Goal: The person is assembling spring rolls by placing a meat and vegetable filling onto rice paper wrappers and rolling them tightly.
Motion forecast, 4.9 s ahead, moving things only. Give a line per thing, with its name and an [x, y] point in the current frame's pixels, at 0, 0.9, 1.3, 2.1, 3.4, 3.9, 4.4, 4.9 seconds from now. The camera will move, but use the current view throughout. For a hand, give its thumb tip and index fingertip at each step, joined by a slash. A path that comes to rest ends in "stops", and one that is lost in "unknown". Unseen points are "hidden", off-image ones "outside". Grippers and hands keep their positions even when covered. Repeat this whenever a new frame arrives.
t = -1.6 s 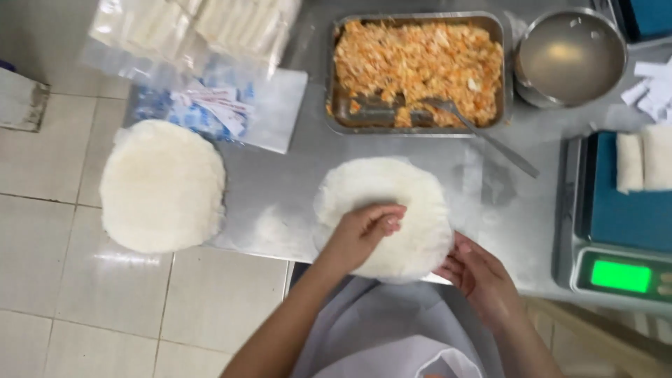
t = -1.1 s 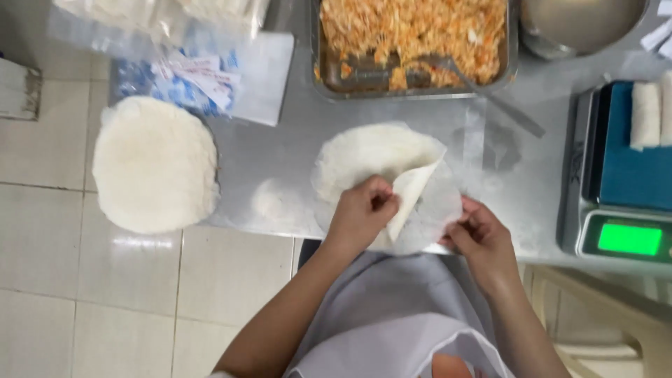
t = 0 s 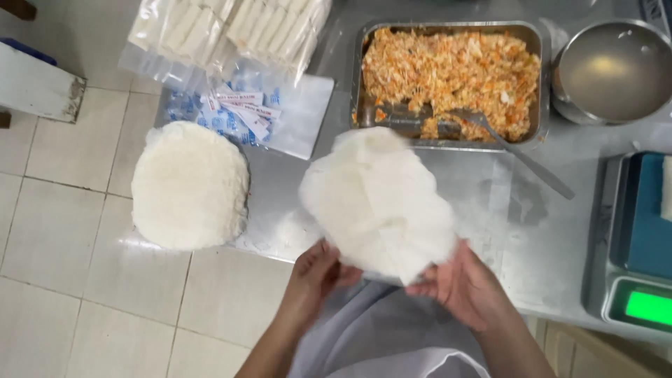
thin stack of rice paper wrappers: [378, 205] [390, 240] [415, 249] [416, 256] [417, 257] [428, 257] [468, 233] [191, 186]
single translucent rice paper wrapper: hidden [426, 229] [426, 233] [425, 240] [427, 236] [423, 237] [318, 230] [348, 306]
left hand: [335, 253]/[341, 268] [418, 233]/[420, 201] [401, 208]/[401, 197] [431, 209]/[425, 206] [417, 208]/[405, 204] [390, 193]/[382, 198] [277, 206]/[283, 214] [358, 296]/[340, 304]
right hand: [460, 244]/[428, 233] [445, 231]/[458, 212] [468, 214]/[471, 204] [462, 217]/[459, 215] [453, 217]/[448, 208] [467, 196]/[459, 210] [510, 212]/[514, 200] [288, 201]/[271, 189]

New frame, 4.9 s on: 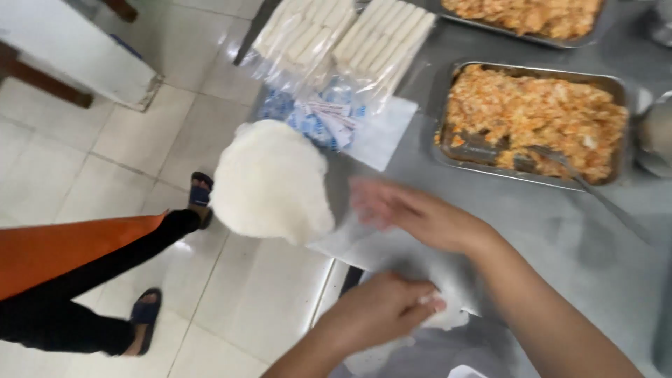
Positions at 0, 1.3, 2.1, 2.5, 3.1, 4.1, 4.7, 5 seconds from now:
single translucent rice paper wrapper: [420, 315] [465, 233] [465, 233] [465, 233] [465, 233] [467, 229] [456, 223] [456, 223]
metal fork: [588, 189] [561, 167] [545, 174] [555, 163] [549, 173] [633, 211] [632, 202] [632, 202]
portion of meat and vegetable filling: hidden hidden hidden hidden [505, 157] [465, 256] [453, 255] [452, 246]
left hand: [439, 304]/[416, 311] [434, 154]/[432, 146] [434, 154]/[431, 143] [435, 155]/[432, 143] [434, 153]/[432, 145] [449, 260]/[444, 266] [458, 257]/[455, 250] [430, 241]/[429, 228]
right hand: [388, 205]/[363, 194] [605, 201]/[573, 171] [599, 202]/[566, 175] [600, 189]/[569, 159] [590, 194]/[560, 173] [668, 243]/[640, 209] [460, 267]/[456, 253] [468, 255]/[464, 242]

